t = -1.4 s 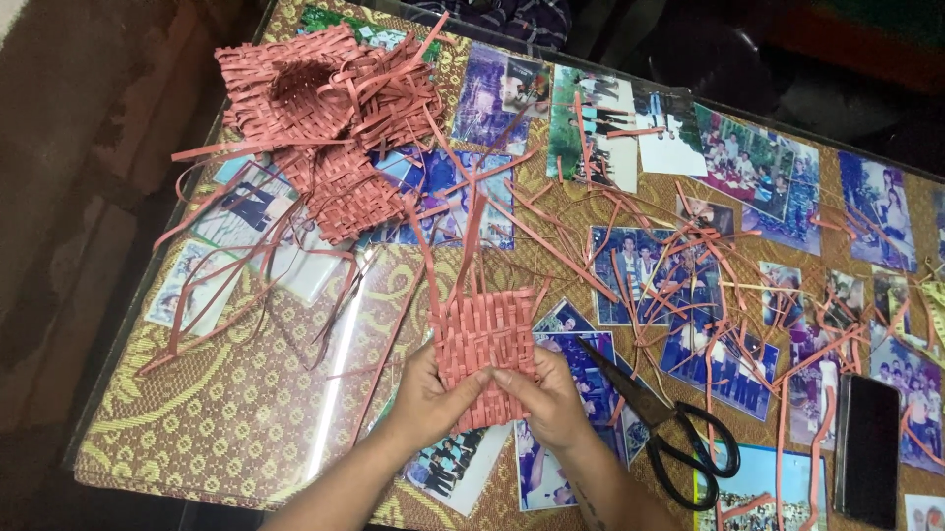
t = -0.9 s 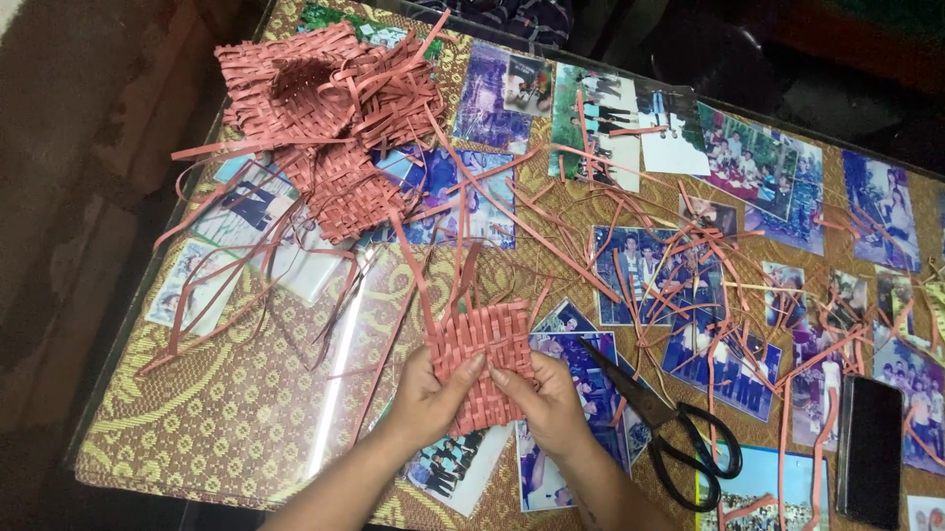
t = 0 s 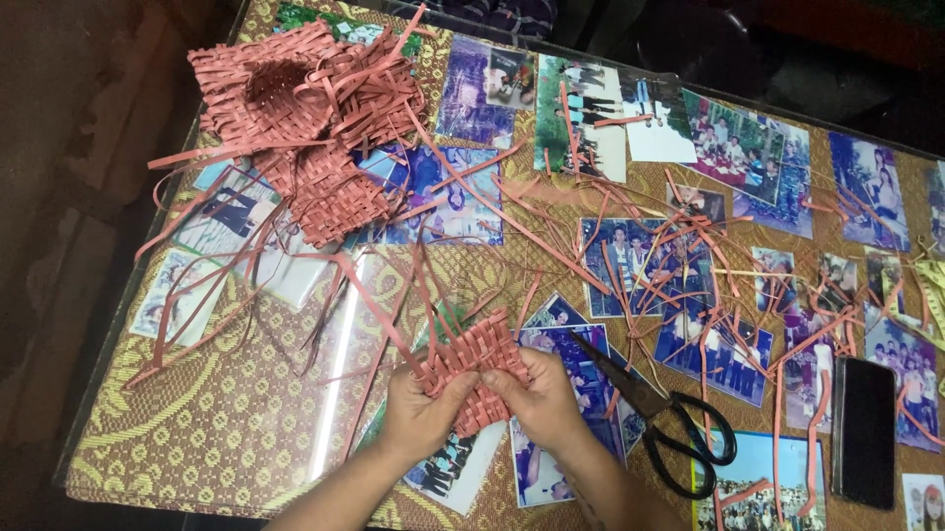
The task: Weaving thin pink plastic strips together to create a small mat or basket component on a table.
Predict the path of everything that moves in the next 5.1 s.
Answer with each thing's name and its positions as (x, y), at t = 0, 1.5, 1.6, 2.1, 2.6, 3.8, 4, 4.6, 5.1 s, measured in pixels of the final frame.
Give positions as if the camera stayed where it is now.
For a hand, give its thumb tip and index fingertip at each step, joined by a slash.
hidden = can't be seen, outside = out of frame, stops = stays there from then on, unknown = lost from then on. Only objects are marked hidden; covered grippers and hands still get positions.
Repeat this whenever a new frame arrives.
small pink woven mat with loose strips: (472, 370) (467, 364) (452, 351) (443, 349) (441, 341) (455, 350) (458, 346) (460, 353) (462, 358)
left hand: (473, 374)/(481, 372) (470, 358)/(482, 347) (450, 339)/(460, 336) (432, 338)/(431, 311) (433, 345)/(448, 337) (447, 364)/(474, 366) (453, 363)/(465, 390) (476, 365)/(471, 387) (470, 369)/(461, 405)
right hand: (481, 372)/(488, 387) (482, 361)/(474, 365) (499, 352)/(484, 365) (472, 401)/(472, 389) (492, 353)/(511, 320) (482, 377)/(475, 379) (478, 372)/(471, 373) (482, 365)/(479, 362) (490, 368)/(481, 369)

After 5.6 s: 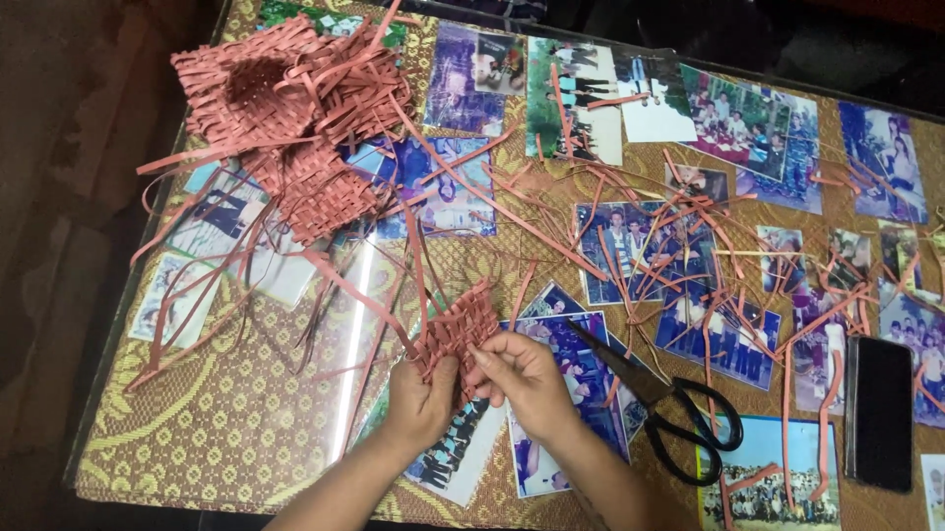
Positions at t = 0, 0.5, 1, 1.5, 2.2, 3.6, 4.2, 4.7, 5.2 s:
small pink woven mat with loose strips: (458, 344) (454, 344) (450, 347) (451, 349) (466, 348) (467, 347) (473, 355) stops
left hand: (452, 359)/(459, 388) (453, 336)/(421, 284) (449, 348)/(452, 377) (452, 357)/(462, 349) (461, 359)/(465, 331) (472, 351)/(464, 375) (478, 362)/(484, 354) (420, 342)/(441, 367) (473, 347)/(482, 335)
right hand: (478, 356)/(473, 362) (474, 355)/(469, 362) (476, 358)/(474, 365) (480, 358)/(479, 368) (497, 352)/(498, 362) (497, 355)/(502, 367) (496, 364)/(501, 375) (495, 364)/(499, 371) (486, 362)/(496, 366)

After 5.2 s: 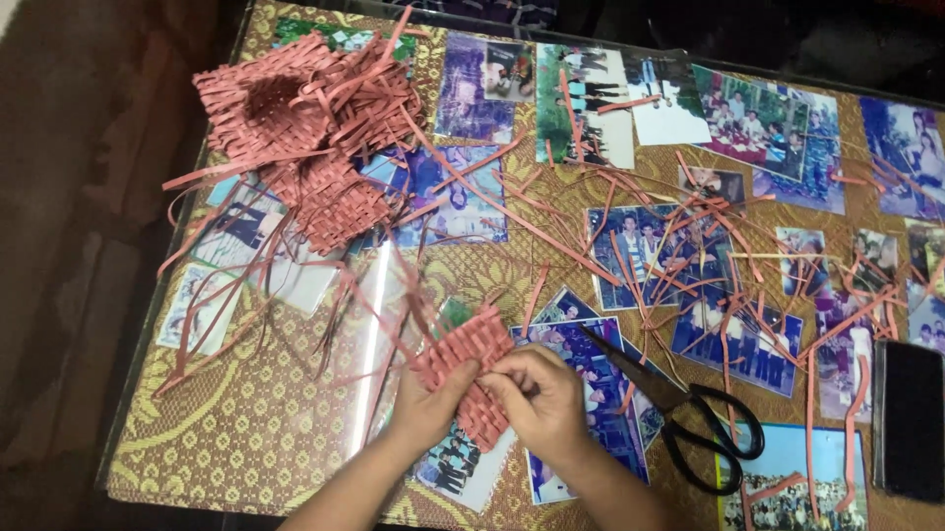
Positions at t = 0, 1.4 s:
small pink woven mat with loose strips: (470, 375) (462, 392)
left hand: (473, 362)/(484, 349) (455, 374)/(465, 375)
right hand: (487, 377)/(497, 382) (470, 400)/(482, 414)

